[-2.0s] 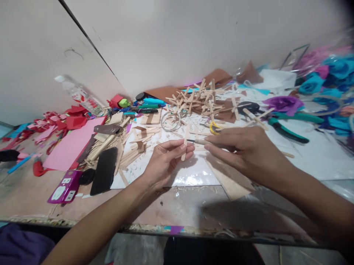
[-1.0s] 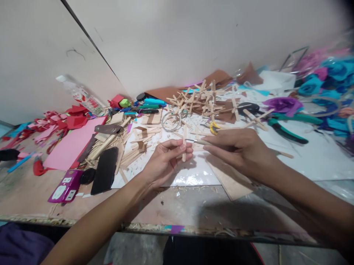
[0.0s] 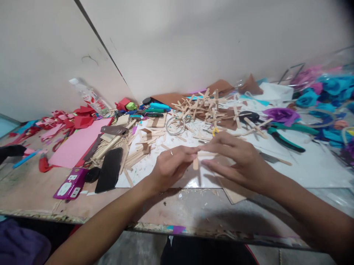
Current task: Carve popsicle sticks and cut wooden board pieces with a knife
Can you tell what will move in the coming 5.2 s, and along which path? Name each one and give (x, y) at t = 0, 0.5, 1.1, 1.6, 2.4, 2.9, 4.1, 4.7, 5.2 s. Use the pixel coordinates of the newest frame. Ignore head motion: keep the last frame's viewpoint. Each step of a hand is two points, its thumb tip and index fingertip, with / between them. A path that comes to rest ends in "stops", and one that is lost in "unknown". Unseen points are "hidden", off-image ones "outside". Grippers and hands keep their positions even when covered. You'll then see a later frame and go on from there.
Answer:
carving knife with olive handle: (214, 138) (211, 141) (211, 141) (211, 141) (211, 141) (212, 139) (209, 156) stops
notched popsicle stick: (196, 160) (199, 176) (201, 158) (210, 157) (208, 156) (191, 148) (185, 145) stops
left hand: (194, 164)/(195, 162) (198, 179)/(196, 167) (202, 161)/(202, 157) (204, 163)/(204, 169) (202, 161)/(204, 168) (196, 151)/(190, 148) (192, 150)/(187, 152) stops
right hand: (208, 158)/(200, 150) (209, 166)/(201, 168) (202, 161)/(203, 167) (204, 163)/(208, 165) (205, 157)/(207, 157) (217, 145)/(218, 146) (208, 158)/(207, 162) (208, 160)/(210, 168) (207, 160)/(211, 170)

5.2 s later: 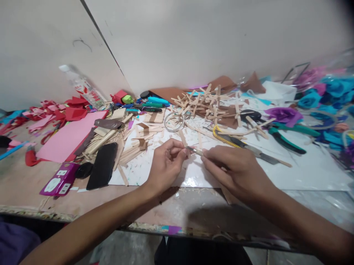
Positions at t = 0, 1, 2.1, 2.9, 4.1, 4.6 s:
carving knife with olive handle: (208, 156) (208, 151) (205, 155) (209, 154) (211, 157) (218, 158)
notched popsicle stick: (184, 143) (184, 143) (187, 143) (188, 140) (191, 145) (193, 146)
left hand: (191, 150)/(187, 152) (188, 144)/(184, 146) (192, 149)/(191, 151) (195, 149)/(192, 150) (196, 151)/(195, 154) (197, 153)/(194, 156)
right hand: (207, 159)/(211, 169) (208, 150)/(202, 149) (206, 159)/(205, 164) (210, 154)/(206, 158) (211, 158)/(205, 159) (213, 155)/(211, 161)

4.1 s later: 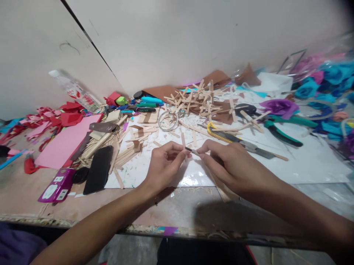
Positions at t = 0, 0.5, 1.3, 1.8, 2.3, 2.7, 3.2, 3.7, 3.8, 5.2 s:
carving knife with olive handle: (205, 156) (210, 157) (210, 150) (209, 153) (207, 152) (204, 154) (206, 153) (209, 151) (208, 151) (212, 136)
notched popsicle stick: (184, 144) (185, 146) (184, 148) (183, 148) (183, 146) (183, 146) (183, 145) (183, 148) (183, 148) (184, 152)
right hand: (203, 157)/(198, 158) (205, 154)/(203, 160) (206, 149)/(204, 155) (205, 153)/(200, 157) (204, 154)/(200, 159) (203, 156)/(207, 165) (203, 155)/(205, 161) (206, 151)/(206, 156) (205, 150)/(206, 156) (213, 140)/(219, 141)

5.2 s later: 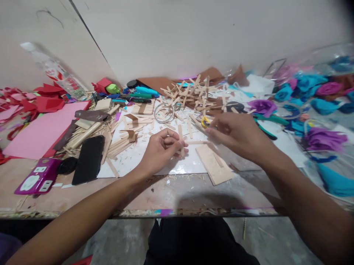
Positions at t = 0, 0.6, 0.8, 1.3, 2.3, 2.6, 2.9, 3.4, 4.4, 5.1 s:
notched popsicle stick: (181, 141) (184, 148) (185, 147) (189, 150) (195, 147) (195, 146) (191, 143) (192, 144) (194, 148) (188, 140)
short wooden stick piece: hidden hidden (197, 145) (196, 151) hidden hidden (196, 150) hidden hidden (203, 149)
left hand: (188, 140)/(179, 141) (191, 149)/(185, 143) (193, 148)/(185, 145) (194, 150)/(188, 152) (194, 153)/(199, 153) (197, 158)/(201, 152) (200, 153)/(199, 149) (200, 153)/(199, 153) (196, 158)/(198, 158) (194, 144)/(190, 150)
right hand: (207, 132)/(212, 133) (211, 149)/(220, 154) (198, 147)/(207, 148) (196, 153)/(198, 162) (197, 154)/(208, 165) (198, 152)/(204, 164) (198, 150)/(201, 160) (197, 153)/(203, 162) (201, 157)/(205, 166) (205, 148)/(208, 153)

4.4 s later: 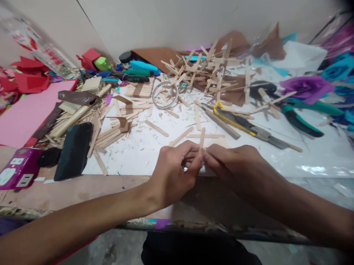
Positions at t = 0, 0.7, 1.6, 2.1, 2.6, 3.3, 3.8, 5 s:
carving knife with olive handle: (223, 125) (223, 125) (268, 101) (323, 109) (319, 123) (307, 126) (315, 127) (315, 121)
notched popsicle stick: (201, 144) (194, 133) (224, 152) (223, 156) (226, 160) (228, 164) (229, 166) (230, 167)
short wooden stick piece: hidden (213, 146) (256, 171) stops
small wooden board: (238, 188) (238, 188) (238, 188) (238, 188) (238, 188) (234, 163) stops
left hand: (205, 158)/(208, 157) (204, 140)/(197, 146) (207, 167)/(226, 158) (210, 162)/(210, 163) (219, 164)/(215, 169) (219, 160)/(214, 158) (210, 169)/(226, 157) (206, 163)/(227, 157)
right hand: (211, 157)/(215, 168) (218, 145)/(221, 150) (262, 95)/(269, 103) outside/(322, 114) (328, 61)/(304, 142) unknown

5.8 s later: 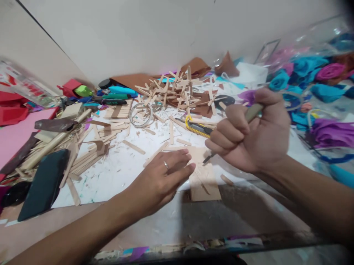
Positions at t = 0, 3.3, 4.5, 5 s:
carving knife with olive handle: (243, 121) (235, 135) (229, 152) (210, 169)
notched popsicle stick: (202, 180) (202, 179) (205, 176) (195, 174)
left hand: (181, 178)/(196, 168) (177, 166)/(181, 157) (185, 179)/(197, 177) (188, 180)/(195, 180)
right hand: (263, 74)/(255, 128) (291, 71)/(246, 144) (226, 118)/(249, 168) (173, 157)/(239, 172)

